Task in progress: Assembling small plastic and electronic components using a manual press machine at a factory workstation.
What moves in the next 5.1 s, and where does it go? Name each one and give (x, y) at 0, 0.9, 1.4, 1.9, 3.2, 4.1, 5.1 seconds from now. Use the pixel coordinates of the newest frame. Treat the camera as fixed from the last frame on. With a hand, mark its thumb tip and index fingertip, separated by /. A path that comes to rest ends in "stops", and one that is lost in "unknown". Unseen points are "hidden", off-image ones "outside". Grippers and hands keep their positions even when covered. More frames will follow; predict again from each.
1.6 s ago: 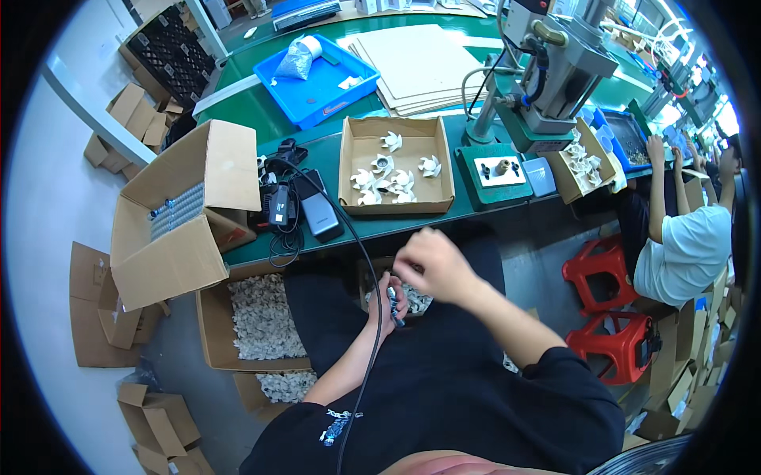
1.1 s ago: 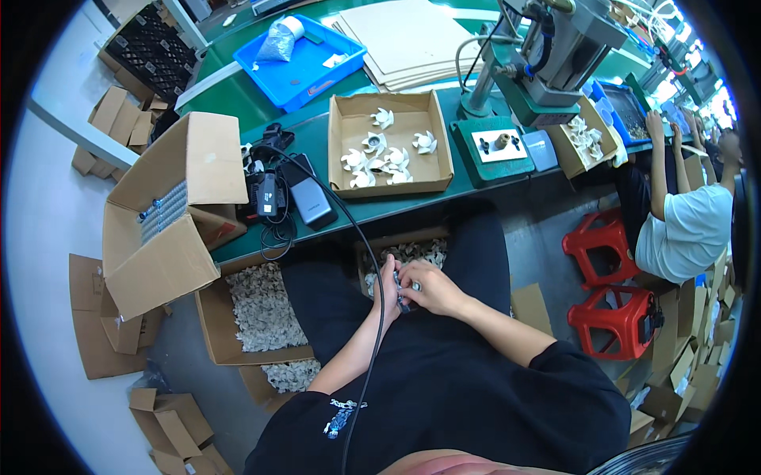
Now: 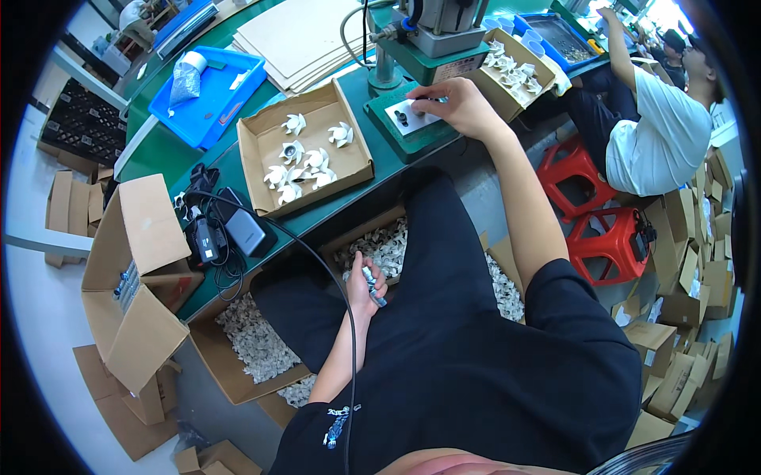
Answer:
white plastic impeller: hidden (500, 53) (433, 90) (426, 98) (428, 97) (397, 136) (314, 134)
right hand: (418, 106)/(416, 99) (506, 59)/(508, 53) (437, 97)/(439, 84) (429, 108)/(424, 92) (422, 108)/(418, 91) (396, 146)/(390, 123) (376, 294)/(376, 287)

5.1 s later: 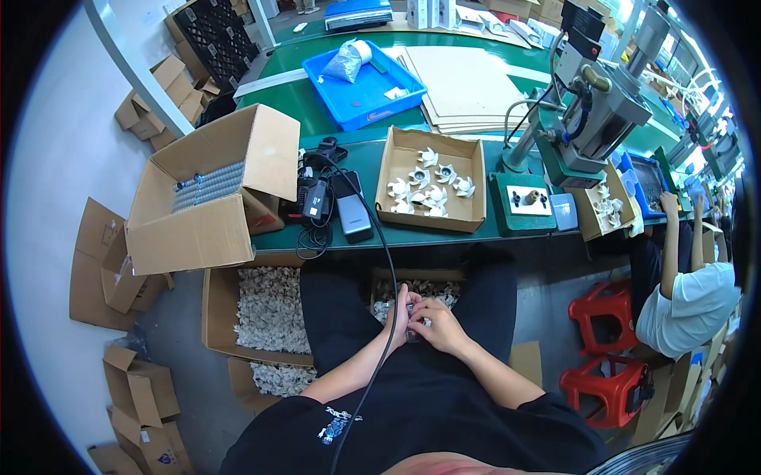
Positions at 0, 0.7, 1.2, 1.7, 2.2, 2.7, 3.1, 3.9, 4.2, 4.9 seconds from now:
white plastic impeller: hidden hidden hidden hidden hidden hidden hidden (592, 183) (548, 188) (541, 191)
left hand: (402, 285)/(420, 300) (409, 290)/(417, 308) (412, 290)/(419, 308) (405, 289)/(412, 305) (411, 291)/(416, 305) stops
right hand: (412, 328)/(415, 322) (534, 199)/(539, 187) (532, 195)/(533, 185) (592, 167)/(591, 162) (584, 179)/(590, 178) (579, 184)/(583, 180) (572, 173)/(574, 169) (592, 172)/(590, 164) (552, 179)/(542, 179) (545, 177)/(533, 184)

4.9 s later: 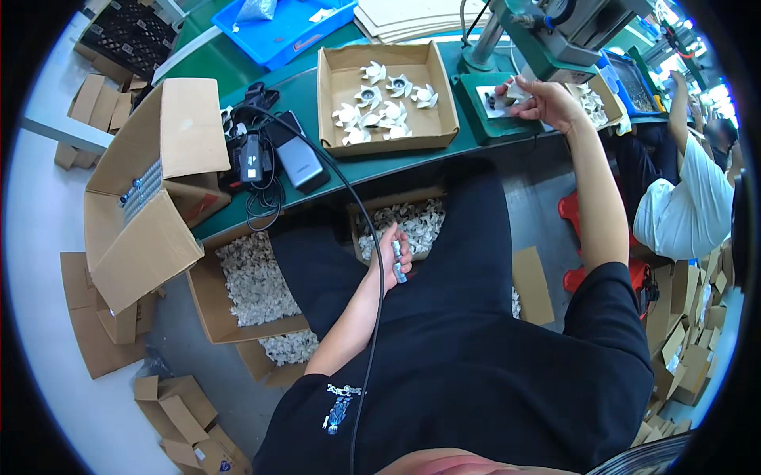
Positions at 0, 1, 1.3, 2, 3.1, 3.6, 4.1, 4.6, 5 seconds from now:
white plastic impeller: (516, 93) (511, 98) (518, 94) (467, 101) (394, 94) stops
right hand: (518, 76)/(504, 86) (528, 80)/(525, 86) (508, 103)/(511, 81) (469, 114)/(480, 93) unknown

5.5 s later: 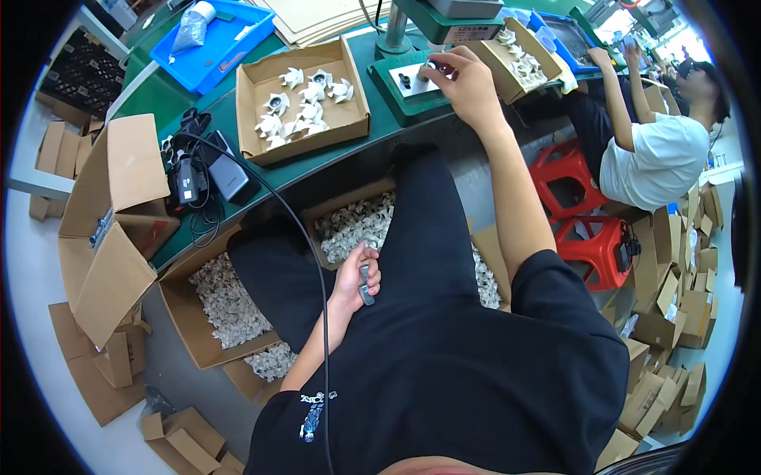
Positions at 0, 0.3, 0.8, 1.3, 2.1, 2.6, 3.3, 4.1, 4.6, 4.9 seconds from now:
bunch of small metal rings: (365, 285) (367, 283) (361, 277) hidden hidden (367, 275) (375, 277) (336, 249) (362, 252) (361, 249)
white plastic impeller: hidden hidden hidden (507, 32) (436, 72) (438, 71) (436, 73) hidden hidden hidden
right hand: (431, 70)/(435, 59) (429, 73)/(432, 64) (505, 42)/(504, 33) (504, 32)/(502, 32) (433, 58)/(434, 69) (431, 64)/(441, 75) (452, 54)/(451, 53) (341, 143)/(337, 113) (368, 249)/(369, 240) (382, 198)/(383, 192)

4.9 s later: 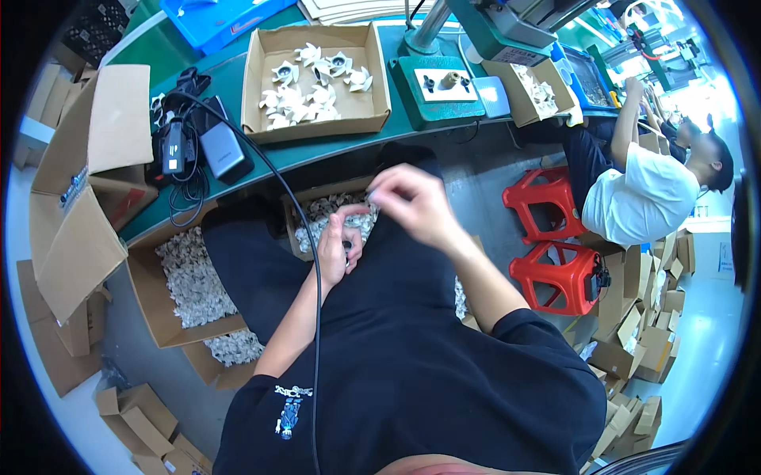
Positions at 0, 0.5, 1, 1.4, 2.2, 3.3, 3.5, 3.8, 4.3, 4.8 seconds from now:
bunch of small metal rings: (347, 247) (349, 262) (341, 267) (346, 268) (346, 269) hidden hidden hidden (343, 268) (346, 258)
small metal ring: (370, 196) (449, 76) (451, 77) (451, 77) (451, 77) hidden hidden hidden hidden hidden
white plastic impeller: hidden hidden hidden (522, 80) (469, 66) (454, 75) (457, 77) (457, 77) (460, 76) (378, 78)
left hand: (332, 212)/(367, 213) (350, 220)/(369, 238) (347, 221)/(361, 238) (356, 221)/(367, 237) stops
right hand: (379, 198)/(381, 192) (448, 78)/(452, 71) (506, 57)/(507, 50) (519, 81)/(522, 74) (474, 68)/(467, 64) (466, 89)/(464, 68) (498, 64)/(492, 58) (466, 65)/(462, 64) (456, 85)/(465, 62) (391, 91)/(402, 60)

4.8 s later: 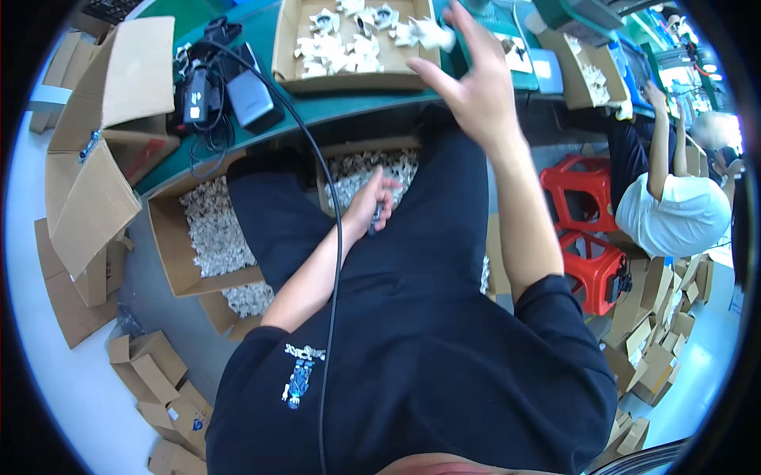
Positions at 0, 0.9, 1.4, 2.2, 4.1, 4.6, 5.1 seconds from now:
white plastic impeller: (430, 33) (406, 46) (394, 53) stops
small metal ring: hidden (401, 174) (523, 56) (511, 44) hidden hidden hidden
left hand: (378, 168)/(401, 189) (363, 156)/(400, 162) (380, 191)/(393, 179) (380, 178)/(390, 180) (376, 177)/(382, 183) unknown
right hand: (445, 47)/(460, 16) (406, 181)/(401, 173) (524, 69)/(527, 49) (508, 51)/(517, 43) (523, 33)/(514, 28) (518, 40)/(513, 34) (545, 41)/(530, 38)

